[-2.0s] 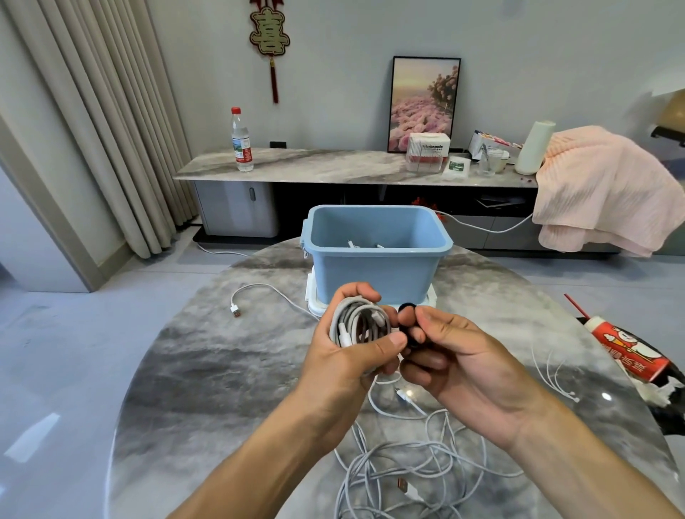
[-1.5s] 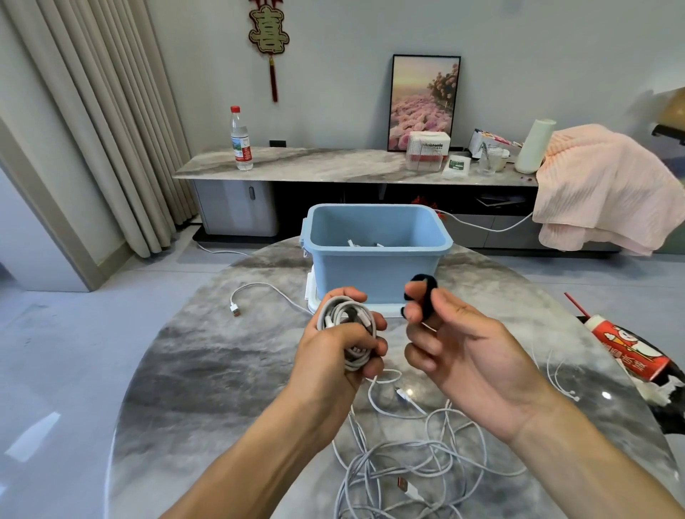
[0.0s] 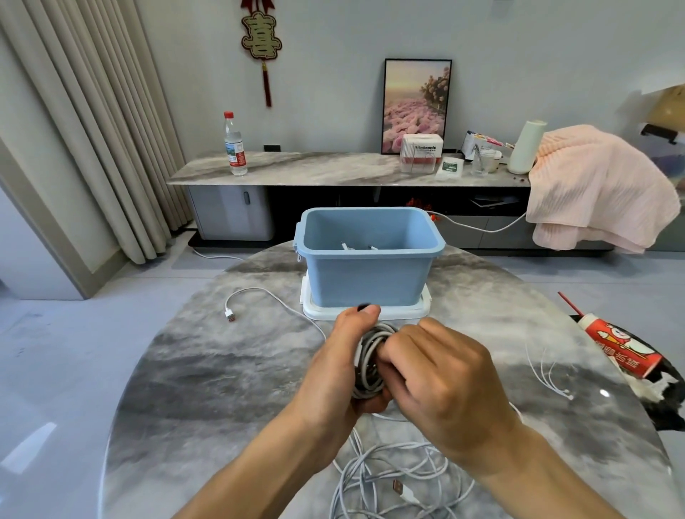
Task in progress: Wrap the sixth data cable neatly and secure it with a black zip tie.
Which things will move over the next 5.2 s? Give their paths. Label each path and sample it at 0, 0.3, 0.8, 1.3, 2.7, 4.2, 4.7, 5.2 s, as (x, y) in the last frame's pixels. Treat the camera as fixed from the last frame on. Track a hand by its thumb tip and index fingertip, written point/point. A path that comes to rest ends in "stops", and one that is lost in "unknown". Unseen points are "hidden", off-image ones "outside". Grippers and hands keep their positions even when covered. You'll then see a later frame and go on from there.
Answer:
coiled white data cable: (371, 360) (371, 359) (362, 344) (375, 369) (367, 362) (369, 349) (365, 244) (365, 244)
black cable tie: (365, 309) (377, 327) (393, 331) (408, 330) hidden (373, 322) (378, 245) (378, 245)
long white USB cable: (293, 310) (293, 310) (293, 310) (293, 310) (293, 310) (293, 310) (293, 310) (317, 352)
left hand: (381, 312)/(394, 327) (388, 312)/(383, 333) (361, 302)/(364, 318) (389, 325)/(388, 336) (404, 380)/(400, 314) (340, 285)/(385, 319) (280, 271)/(317, 290) (252, 280)/(283, 290)
right hand: (392, 333)/(400, 363) (392, 331)/(402, 373) (393, 333)/(401, 331) (398, 339)/(409, 324) (385, 355)/(367, 362) (380, 355)/(376, 335) (392, 316)/(392, 318) (309, 358)/(323, 366)

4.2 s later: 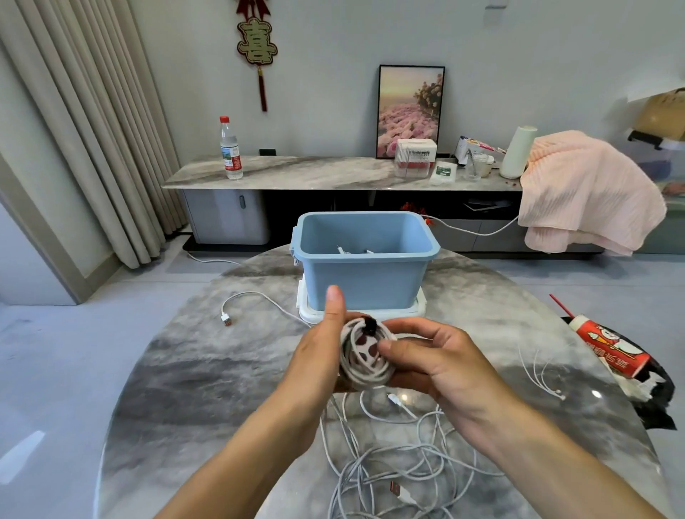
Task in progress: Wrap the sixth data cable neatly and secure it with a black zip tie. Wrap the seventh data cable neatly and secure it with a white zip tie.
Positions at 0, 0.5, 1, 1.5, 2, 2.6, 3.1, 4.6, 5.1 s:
coiled white data cable: (366, 352) (362, 248) stops
black cable tie: (369, 325) (375, 249) stops
long white USB cable: (291, 315) (291, 315) (313, 355) (318, 322) (362, 341) (400, 322) (414, 331) (364, 315) (379, 328)
loose white USB cable: (401, 468) (401, 468) (401, 468) (356, 455) (381, 468) (410, 445) stops
left hand: (338, 289)/(382, 322) (278, 276)/(315, 294) (251, 284)/(282, 294) (320, 303)/(324, 306) (374, 340)/(372, 327) (266, 320)/(284, 308) (374, 361)/(369, 307) (331, 288)/(345, 279) (376, 320)/(380, 346)
right hand: (377, 357)/(374, 338) (388, 319)/(388, 321) (306, 361)/(320, 369) (331, 350)/(342, 352) (349, 391)/(361, 385) (553, 243)/(540, 270) (458, 303)/(438, 335) (359, 338)/(345, 344) (378, 337)/(395, 341)

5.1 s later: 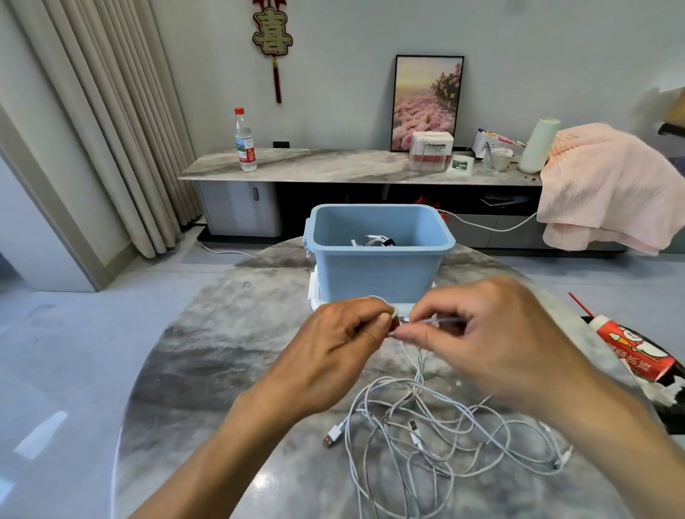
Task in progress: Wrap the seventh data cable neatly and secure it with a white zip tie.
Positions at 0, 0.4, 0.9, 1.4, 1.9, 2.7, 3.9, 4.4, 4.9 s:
long white USB cable: (396, 319) (381, 299) (387, 308) (364, 293) (359, 284) (321, 258) (359, 285) (332, 282) (134, 195)
loose white USB cable: (423, 441) (423, 441) (423, 441) (423, 441) (423, 441) (405, 454) stops
left hand: (390, 313)/(394, 340) (368, 287)/(381, 283) (385, 317)/(387, 333) (353, 284)/(375, 272) (367, 302)/(370, 305) (292, 237)/(322, 255) (336, 261)/(355, 275) (318, 261)/(335, 252) (112, 194)/(117, 176)
right hand: (393, 330)/(410, 335) (399, 304)/(384, 316) (378, 344)/(398, 355) (384, 319)/(368, 336) (354, 361)/(359, 389) (401, 352)/(384, 333) (394, 280)/(376, 300) (343, 349)/(332, 350) (443, 330)/(437, 348)

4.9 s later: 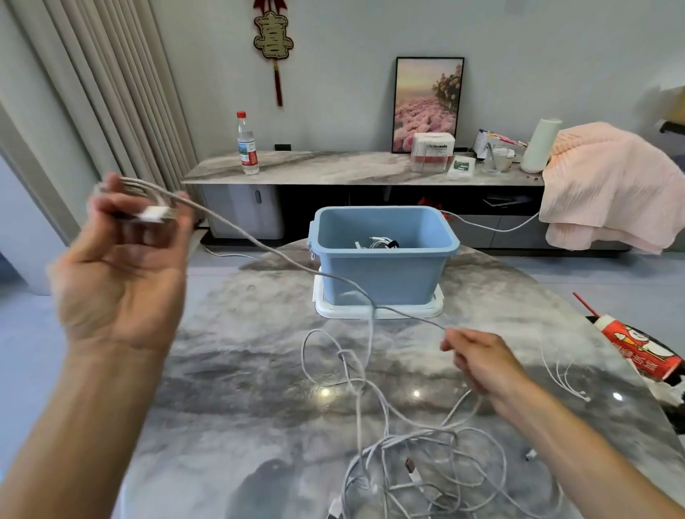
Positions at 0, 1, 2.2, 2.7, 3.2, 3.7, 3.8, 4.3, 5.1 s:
long white USB cable: (144, 201) (383, 289) (359, 284) (369, 293) (369, 302) (350, 281) (355, 279) (374, 286) (379, 262)
left hand: (125, 201)/(128, 183) (371, 285)/(384, 284) (350, 271)/(375, 259) (373, 313)/(374, 322) (359, 293)/(346, 313) (318, 268)/(309, 286) (323, 269)/(313, 289) (334, 279)/(322, 296) (240, 251)/(235, 279)
right hand: (450, 332)/(444, 349) (417, 287)/(406, 307) (387, 314)/(374, 333) (386, 344)/(403, 360) (411, 324)/(405, 302) (417, 330)/(406, 308) (430, 322)/(411, 300) (467, 274)/(471, 280) (610, 250)/(595, 261)

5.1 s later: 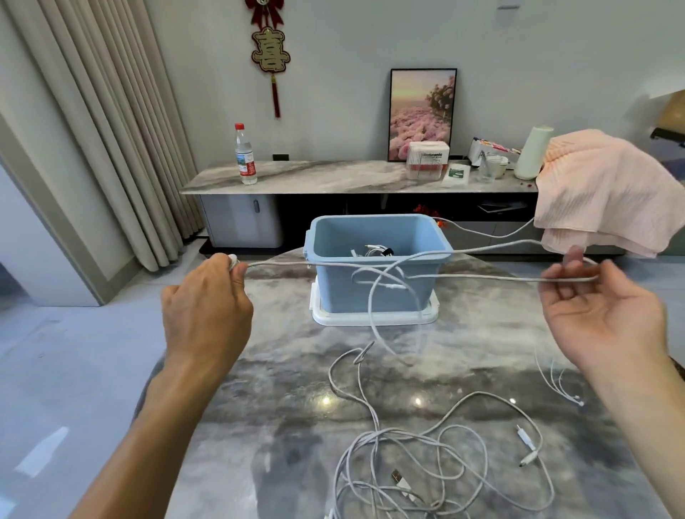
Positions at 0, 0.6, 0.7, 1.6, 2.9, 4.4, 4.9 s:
long white USB cable: (369, 271) (330, 280) (343, 292) (110, 253) (372, 321) (386, 322) (347, 285)
left hand: (234, 261)/(230, 289) (264, 266)/(268, 290) (313, 279)/(313, 306) (91, 248)/(91, 259) (354, 302)/(377, 310) (370, 306)/(397, 328) (354, 296)/(363, 310)
right hand: (590, 257)/(578, 267) (486, 319)/(488, 312) (446, 309)/(446, 279) (535, 290)/(544, 328) (393, 303)/(385, 324) (446, 301)/(435, 319) (352, 354)/(347, 355)

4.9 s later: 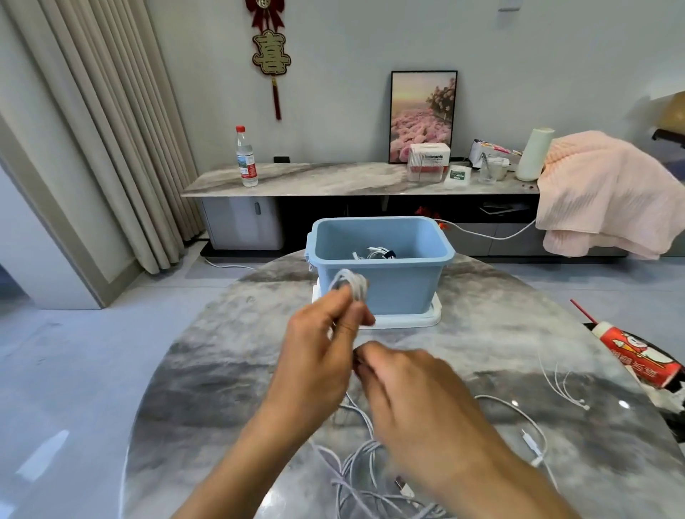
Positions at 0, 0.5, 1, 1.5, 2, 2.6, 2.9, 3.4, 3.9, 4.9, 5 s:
long white USB cable: (350, 289) (401, 332) (319, 288) (398, 334) (298, 284) (390, 331) (318, 286) (311, 311) (377, 344) (369, 313) (405, 344)
left hand: (357, 300)/(366, 314) (381, 316)/(411, 342) (319, 282)/(341, 277) (378, 316)/(404, 349) (287, 268)/(310, 260) (401, 346)/(411, 341) (291, 267)/(315, 276) (291, 285)/(306, 299) (383, 324)/(387, 348) (372, 323)/(374, 340) (387, 334)/(397, 356)
right hand: (355, 359)/(350, 360) (420, 310)/(420, 334) (342, 377)/(336, 394) (428, 307)/(433, 328) (350, 397)/(356, 404) (430, 314)/(435, 327) (477, 297)/(499, 331) (519, 329)/(530, 335) (399, 314)/(392, 321) (377, 339)/(398, 350) (405, 320)/(429, 328)

